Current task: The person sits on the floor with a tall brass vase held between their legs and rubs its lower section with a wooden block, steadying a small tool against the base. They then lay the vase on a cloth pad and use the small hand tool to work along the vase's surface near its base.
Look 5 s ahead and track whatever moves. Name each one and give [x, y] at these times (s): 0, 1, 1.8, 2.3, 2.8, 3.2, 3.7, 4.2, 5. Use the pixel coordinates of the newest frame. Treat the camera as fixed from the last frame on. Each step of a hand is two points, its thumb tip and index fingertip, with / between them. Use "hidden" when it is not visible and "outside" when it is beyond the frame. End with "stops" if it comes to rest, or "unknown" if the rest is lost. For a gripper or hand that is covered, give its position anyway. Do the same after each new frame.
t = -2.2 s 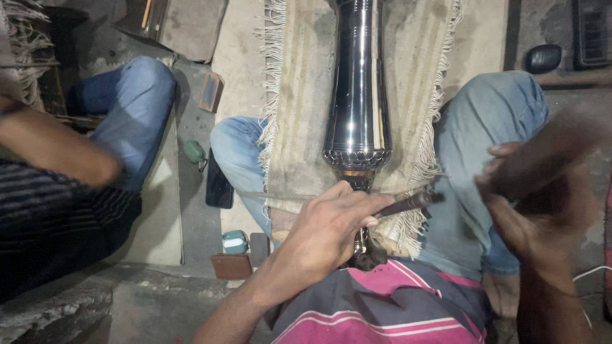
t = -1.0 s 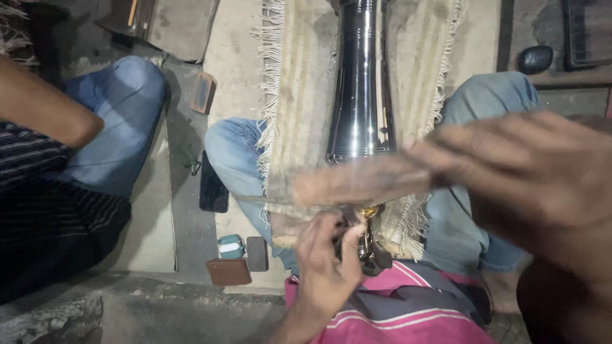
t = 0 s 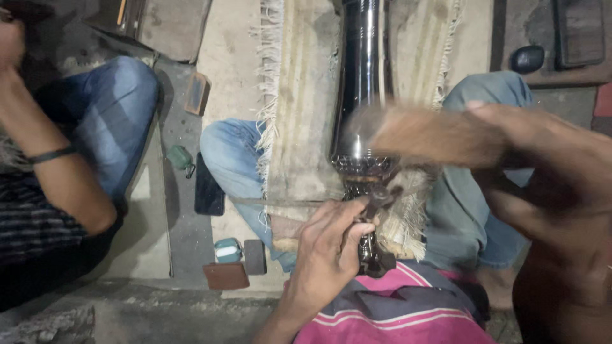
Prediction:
wooden striking block: [459, 139] [435, 178] [389, 179] [380, 160] [392, 155] [443, 159] [427, 181] [437, 138] [377, 124]
small metal chisel: [371, 209] hidden [347, 222] [340, 213] [356, 210] [366, 211] [362, 210] [359, 209] [327, 206]
left hand: [366, 224]/[363, 203] [358, 227]/[374, 222] [353, 229]/[349, 223] [352, 223]/[339, 209] [359, 224]/[359, 211] [361, 226]/[366, 213] [355, 225]/[368, 218] [352, 224]/[360, 215] [348, 224]/[342, 217]
right hand: [492, 178]/[489, 100] [474, 181]/[455, 135] [413, 186]/[378, 154] [444, 160]/[388, 121] [441, 150]/[400, 125] [490, 174]/[451, 128] [483, 196]/[444, 150] [481, 165]/[433, 119] [424, 137]/[358, 108]

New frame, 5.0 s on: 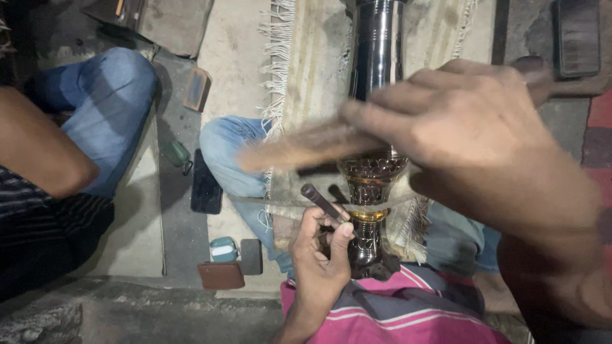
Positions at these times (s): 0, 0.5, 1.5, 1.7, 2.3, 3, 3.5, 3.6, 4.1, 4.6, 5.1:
wooden striking block: [382, 126] [506, 201] [527, 136] [533, 126] [397, 165] [433, 162] [464, 162] [484, 165] [472, 152] [375, 167] [384, 165]
small metal chisel: [327, 206] [283, 207] [335, 207] [348, 215] [341, 209] [365, 209] [382, 212] [384, 212] [371, 206] [341, 212] [332, 211]
left hand: [347, 225]/[341, 218] [299, 219]/[290, 202] [350, 221]/[342, 205] [353, 223]/[349, 214] [353, 220]/[341, 205] [363, 224]/[360, 202] [369, 227]/[377, 200] [374, 229]/[381, 202] [361, 227]/[363, 204] [352, 225]/[346, 218] [347, 221]/[333, 209]
right hand: [429, 140]/[364, 109] [419, 216]/[455, 172] [419, 191]/[441, 176] [440, 183]/[465, 154] [456, 182]/[436, 140] [475, 198]/[465, 129] [501, 203]/[497, 144] [501, 205]/[519, 140] [489, 193]/[492, 130] [438, 154]/[384, 135] [436, 161]/[391, 130]

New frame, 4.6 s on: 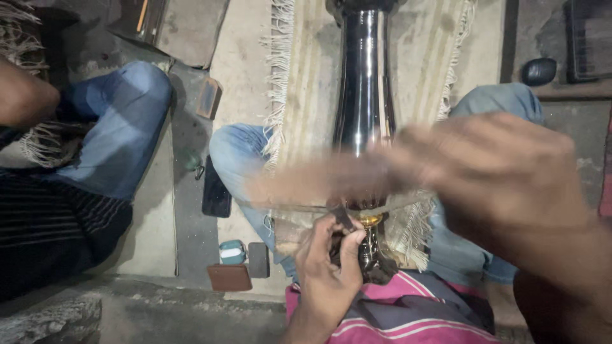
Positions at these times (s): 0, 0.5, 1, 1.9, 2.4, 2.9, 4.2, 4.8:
wooden striking block: [373, 174] [381, 172] [382, 164] [470, 175] [432, 159] [391, 160] [512, 156] [489, 207]
small metal chisel: [344, 218] [337, 217] [340, 214] [366, 223] [359, 219] [334, 213] [374, 218] [388, 231]
left hand: [355, 231]/[349, 223] [351, 227]/[338, 215] [354, 227]/[348, 217] [356, 236]/[365, 220] [351, 233]/[360, 222] [349, 226]/[344, 220] [370, 240]/[369, 209] [370, 247]/[384, 220]
right hand: [437, 161]/[380, 142] [434, 168]/[386, 138] [440, 149]/[375, 129] [506, 199]/[506, 134] [460, 187]/[442, 132] [424, 163]/[365, 141] [492, 210]/[528, 164] [503, 245]/[501, 197]

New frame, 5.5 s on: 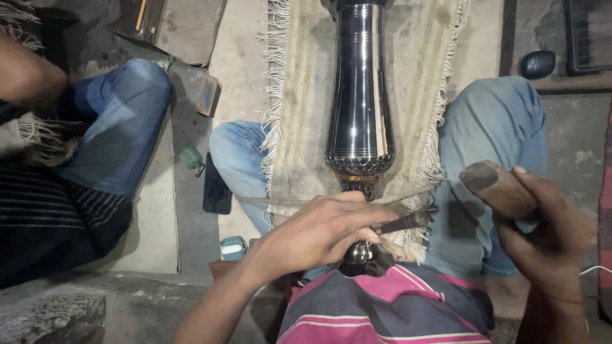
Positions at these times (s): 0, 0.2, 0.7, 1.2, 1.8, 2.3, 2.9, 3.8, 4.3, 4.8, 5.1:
wooden striking block: [507, 194] [559, 192] [523, 214] [469, 184] [401, 166] [408, 153] [426, 189] [474, 182] [436, 172] [362, 136] [383, 139]
small metal chisel: [397, 225] [399, 228] [402, 235] [376, 220] [338, 218] [351, 215] [354, 228] [371, 226] [357, 219] [326, 209] [323, 214]
left hand: [378, 243]/[394, 215] [377, 242]/[397, 218] [377, 248]/[398, 226] [363, 240]/[368, 221] [349, 232]/[348, 227] [356, 234]/[356, 222] [359, 242]/[364, 234] [356, 237]/[365, 215] [356, 234]/[359, 225] [345, 228]/[339, 219] [345, 232]/[336, 224]
right hand: [498, 223]/[519, 175] [509, 214]/[541, 198] [490, 233]/[522, 199] [507, 219]/[479, 163] [443, 169]/[382, 150] [469, 175]/[409, 120] [477, 188]/[432, 169] [524, 192]/[504, 148] [489, 200]/[453, 153] [418, 150]/[349, 111] [390, 150]/[365, 136]

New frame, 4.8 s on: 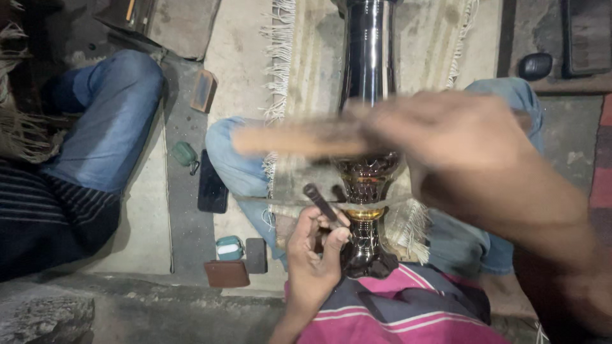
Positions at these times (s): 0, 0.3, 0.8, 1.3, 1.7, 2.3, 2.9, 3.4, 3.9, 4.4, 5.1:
wooden striking block: [368, 136] [385, 138] [482, 171] [509, 201] [521, 173] [491, 149] [495, 169] [487, 187] [477, 204] [483, 192] [528, 180]
small metal chisel: [325, 208] [322, 213] [293, 209] [307, 194] [315, 196] [379, 213] [388, 208] [392, 216] [400, 227] [406, 221] [397, 224]
left hand: [345, 227]/[338, 218] [344, 231]/[335, 223] [317, 220]/[303, 207] [331, 209]/[317, 187] [339, 217]/[328, 195] [368, 233]/[373, 202] [375, 232]/[380, 201] [373, 239]/[385, 209] [355, 250]/[395, 216] [365, 235]/[402, 207] [362, 240]/[391, 209]
right hand: [423, 150]/[357, 110] [392, 150]/[366, 135] [424, 200]/[456, 153] [406, 227]/[425, 198] [404, 202]/[428, 185] [462, 180]/[485, 158] [481, 201]/[494, 153] [489, 209]/[498, 161] [483, 220]/[479, 179] [484, 211]/[491, 172] [479, 195]/[488, 174]

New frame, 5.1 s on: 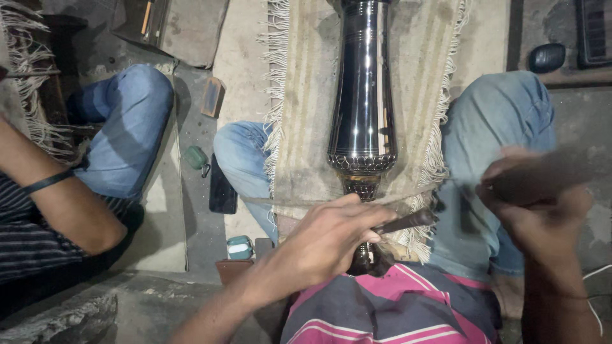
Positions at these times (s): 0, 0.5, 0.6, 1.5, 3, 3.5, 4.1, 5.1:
wooden striking block: [540, 177] [462, 143] [411, 164] [501, 145] [565, 190] [570, 193] [464, 184] [369, 139]
small metal chisel: [400, 224] [361, 213] [352, 215] [372, 213] [392, 224] [393, 234] [376, 220] [328, 223]
left hand: [364, 239]/[392, 208] [360, 232]/[359, 214] [356, 234]/[352, 219] [366, 237]/[368, 213] [368, 240]/[387, 214] [360, 242]/[384, 221] [363, 238]/[371, 220] [350, 238]/[340, 227]
right hand: [489, 193]/[498, 171] [476, 185]/[461, 135] [478, 169]/[424, 134] [503, 190]/[512, 122] [513, 204]/[538, 174] [491, 206]/[519, 172] [514, 207]/[489, 161] [415, 131]/[344, 117]

